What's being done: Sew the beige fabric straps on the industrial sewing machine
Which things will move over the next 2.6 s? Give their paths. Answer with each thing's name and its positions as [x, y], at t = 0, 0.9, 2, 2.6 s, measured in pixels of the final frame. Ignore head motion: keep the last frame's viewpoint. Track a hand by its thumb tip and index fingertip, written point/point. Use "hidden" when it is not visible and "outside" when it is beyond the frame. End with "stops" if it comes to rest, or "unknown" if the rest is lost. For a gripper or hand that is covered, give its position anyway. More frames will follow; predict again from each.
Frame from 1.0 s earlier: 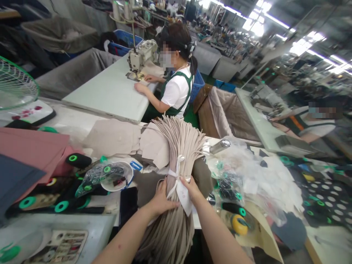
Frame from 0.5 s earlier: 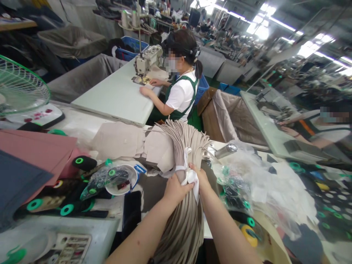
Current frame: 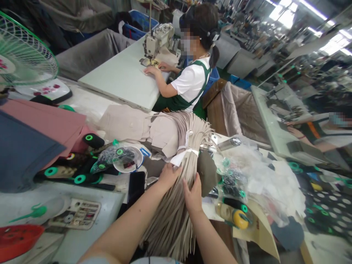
left hand: [180, 169]/[173, 164] [181, 192]/[171, 176] outside outside
right hand: [185, 179]/[197, 172] [186, 179]/[195, 174] [188, 221]/[193, 202] [191, 254]/[193, 229]

